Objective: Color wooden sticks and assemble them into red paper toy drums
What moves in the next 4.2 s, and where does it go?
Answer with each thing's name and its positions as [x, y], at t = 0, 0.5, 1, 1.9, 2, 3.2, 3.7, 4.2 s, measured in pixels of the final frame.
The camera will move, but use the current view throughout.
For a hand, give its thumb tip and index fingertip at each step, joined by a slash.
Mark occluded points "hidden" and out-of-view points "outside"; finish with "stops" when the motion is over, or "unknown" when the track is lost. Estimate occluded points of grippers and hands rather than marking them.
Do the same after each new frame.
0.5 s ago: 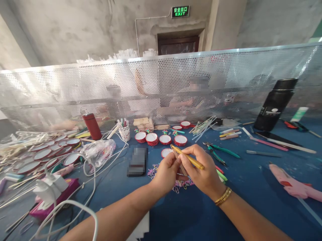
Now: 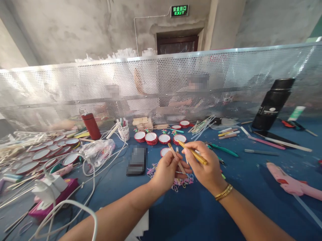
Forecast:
wooden craft stick: [177, 159] [175, 157] [170, 155] [171, 155] [170, 154] [174, 156] stops
yellow marker: [193, 153] [215, 141] [197, 152] [191, 147] [193, 149] [205, 170] [208, 174] [210, 178]
left hand: [184, 154]/[181, 157] [178, 150]/[181, 158] [173, 148]/[174, 155] [173, 149]/[175, 156] [173, 148]/[175, 156] [175, 150]/[178, 156] stops
right hand: [186, 150]/[185, 149] [213, 144]/[211, 139] [195, 155]/[195, 152] [191, 152]/[191, 152] [193, 153]/[194, 154] [207, 172]/[206, 173] [196, 163]/[197, 158] [194, 156]/[192, 157]

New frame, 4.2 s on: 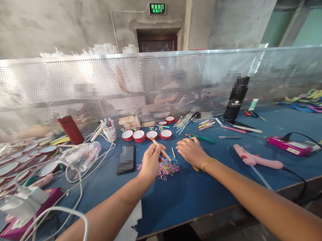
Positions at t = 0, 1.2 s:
right hand: [179, 148]/[178, 149] [187, 156]/[192, 159]

